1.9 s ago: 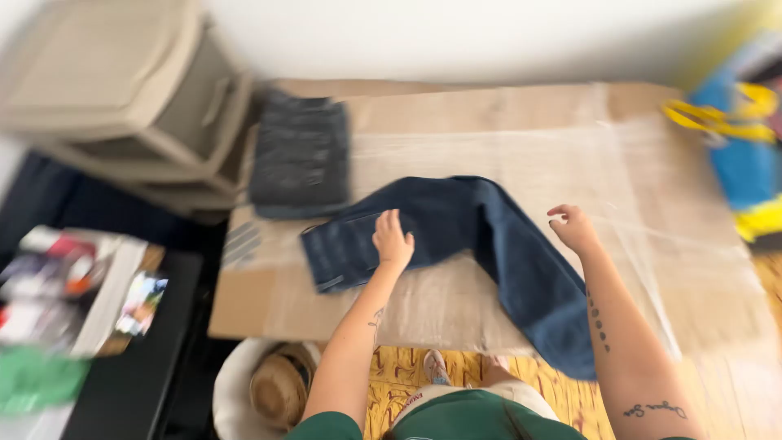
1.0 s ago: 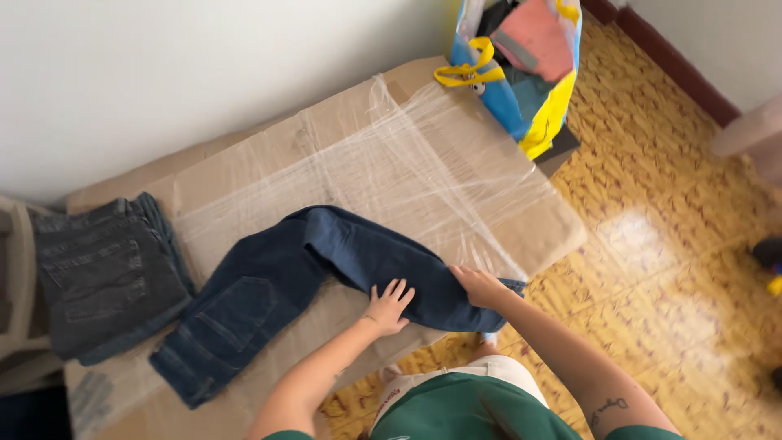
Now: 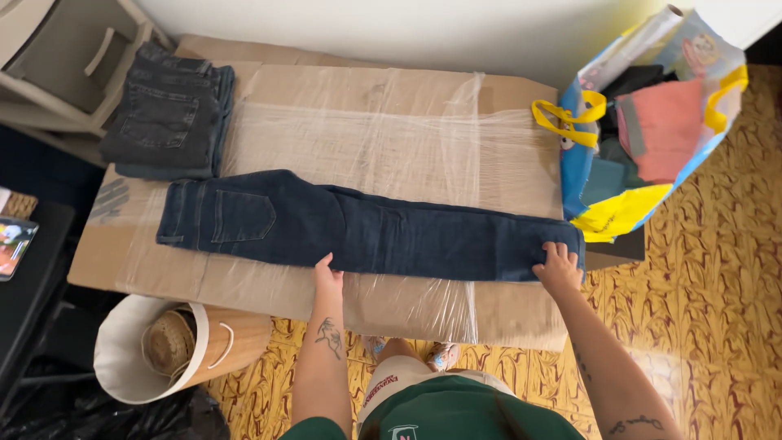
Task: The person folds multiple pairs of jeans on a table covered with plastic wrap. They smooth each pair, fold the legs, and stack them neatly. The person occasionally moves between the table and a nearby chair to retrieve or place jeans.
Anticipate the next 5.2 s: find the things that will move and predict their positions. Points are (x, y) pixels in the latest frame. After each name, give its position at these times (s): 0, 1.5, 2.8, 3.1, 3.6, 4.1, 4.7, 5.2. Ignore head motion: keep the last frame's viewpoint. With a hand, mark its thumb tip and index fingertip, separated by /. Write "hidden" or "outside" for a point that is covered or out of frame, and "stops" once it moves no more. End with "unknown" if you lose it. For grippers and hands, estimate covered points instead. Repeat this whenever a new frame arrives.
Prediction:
dark blue jeans: (367, 232) (327, 218) (313, 231) (308, 226) (311, 218) (304, 223) (314, 223) (337, 229)
left hand: (330, 247)/(329, 241) (184, 249)/(180, 244) (240, 215)/(229, 199) (245, 211)/(234, 197) (247, 210)/(235, 194) (256, 205)/(257, 185) (266, 188)/(274, 164) (274, 190)/(282, 177)
right hand: (535, 267)/(542, 245) (311, 179)/(314, 182) (296, 194)/(296, 197) (281, 189)/(278, 195) (290, 178)/(290, 180) (273, 182)/(276, 181) (313, 191)/(320, 192) (345, 186)/(354, 192)

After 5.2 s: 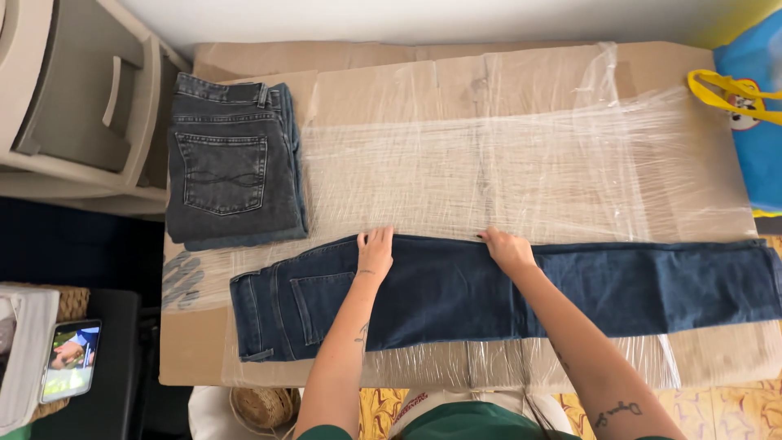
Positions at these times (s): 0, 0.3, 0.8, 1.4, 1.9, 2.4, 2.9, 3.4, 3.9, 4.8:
dark blue jeans: (495, 291) (498, 291) (499, 293) (510, 291) (508, 289) (508, 289) (508, 289) (508, 289) (508, 289) (533, 285)
left hand: (386, 248)/(394, 232) (434, 271)/(436, 249) (445, 279)/(429, 248) (478, 285)/(478, 264) (477, 273)/(465, 241) (410, 250)/(401, 227) (434, 265)/(417, 236) (545, 284)/(541, 254) (580, 284)/(576, 254) (590, 283)/(584, 254)
right hand: (481, 233)/(493, 237) (520, 249)/(520, 243) (546, 249)/(546, 247) (555, 244)/(564, 244) (516, 285)/(523, 253) (528, 266)/(537, 235) (532, 274)/(546, 241) (553, 285)/(553, 256) (705, 253)/(714, 226) (755, 233)/(758, 232)

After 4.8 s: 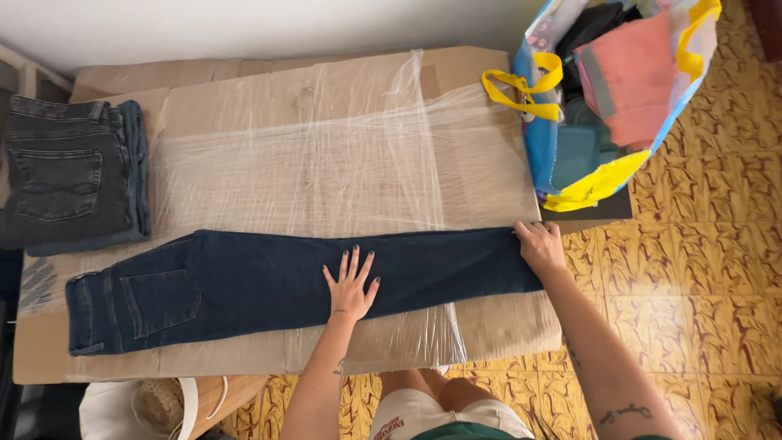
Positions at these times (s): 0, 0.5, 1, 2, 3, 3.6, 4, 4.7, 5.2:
left hand: (377, 280)/(372, 252) (381, 244)/(376, 232) (369, 237)/(366, 233) (364, 266)/(354, 240) (338, 283)/(326, 257) (234, 292)/(227, 269) (241, 276)/(231, 251) (188, 265)/(176, 239) (138, 294)/(131, 272)
right hand: (515, 230)/(517, 230) (537, 238)/(544, 228) (541, 225)/(561, 225) (505, 250)/(528, 221) (413, 274)/(417, 241) (278, 288)/(268, 264) (239, 281)/(232, 256) (250, 278)/(257, 244) (170, 297)/(147, 277)

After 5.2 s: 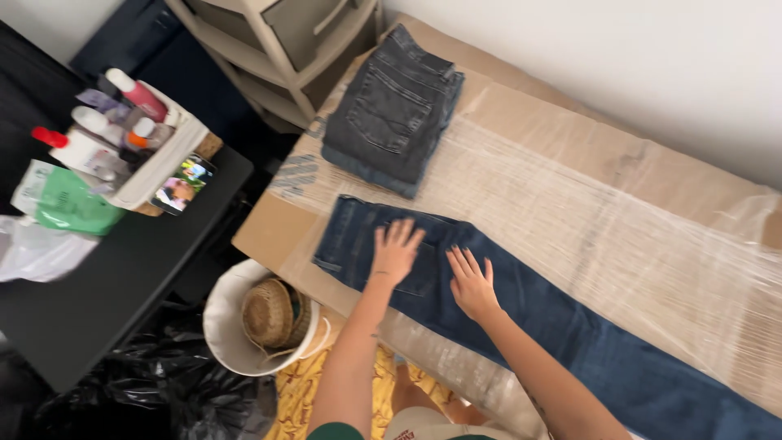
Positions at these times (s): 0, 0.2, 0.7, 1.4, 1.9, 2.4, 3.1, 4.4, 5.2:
left hand: (413, 252)/(421, 230) (426, 248)/(436, 233) (407, 222)/(407, 201) (370, 234)/(374, 211) (361, 230)/(366, 208) (350, 232)/(349, 200) (382, 248)/(385, 224) (514, 304)/(545, 284) (607, 372)/(626, 349)
right hand: (454, 278)/(449, 250) (431, 256)/(433, 230) (432, 243)/(452, 220) (433, 229)/(462, 208) (378, 245)/(388, 213) (378, 250)/(393, 208) (445, 279)/(452, 254) (628, 387)/(665, 383) outside

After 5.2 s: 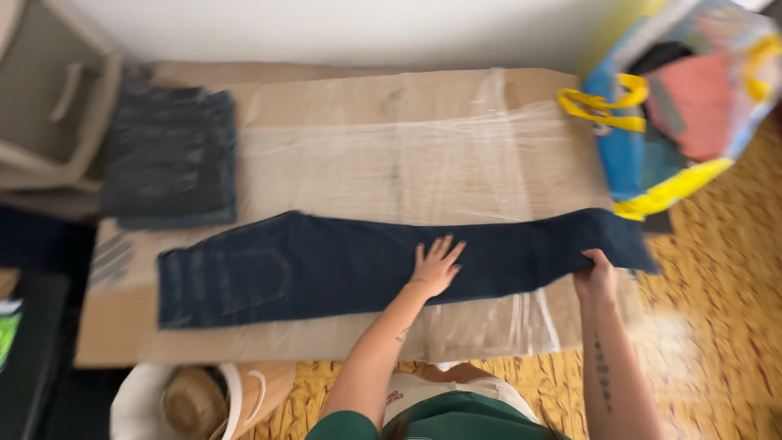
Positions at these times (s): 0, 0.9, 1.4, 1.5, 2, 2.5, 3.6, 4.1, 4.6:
dark blue jeans: (403, 266) (362, 263) (372, 260) (372, 261) (376, 265) (381, 265) (383, 265) (365, 276) (357, 278)
left hand: (459, 268)/(462, 241) (358, 278)/(343, 259) (353, 279)/(338, 255) (354, 274)/(340, 255) (326, 227)/(306, 206) (314, 232)/(324, 218) (319, 263)/(325, 242) (311, 265)/(314, 253) (311, 259)/(305, 259)
right hand: (587, 248)/(588, 233) (382, 277)/(374, 269) (435, 256)/(438, 231) (432, 255)/(436, 228) (381, 264)/(385, 254) (386, 269)/(389, 262) (392, 264)/(400, 269) (346, 296)/(327, 266) (389, 261)/(382, 237)

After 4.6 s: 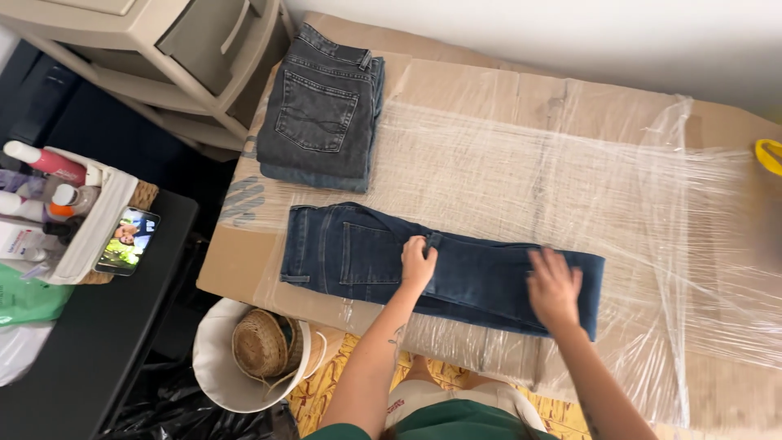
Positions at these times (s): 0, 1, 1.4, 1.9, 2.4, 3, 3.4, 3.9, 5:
dark blue jeans: (442, 271) (453, 274) (458, 274) (440, 280) (466, 239) (477, 276) (510, 291) (548, 259) (534, 244)
left hand: (434, 247)/(428, 245) (431, 246)/(423, 251) (457, 259)/(461, 233) (345, 250)/(328, 227) (337, 253)/(327, 240) (363, 264)/(367, 264) (518, 288)/(527, 298) (527, 276)/(540, 293) (485, 260)/(477, 245)
right hand: (527, 278)/(526, 252) (514, 251)/(518, 252) (523, 253)/(517, 236) (495, 340)/(472, 313) (497, 280)/(491, 249) (449, 360)/(440, 327) (544, 377)/(539, 362) (594, 220)/(587, 218) (510, 215)/(490, 217)

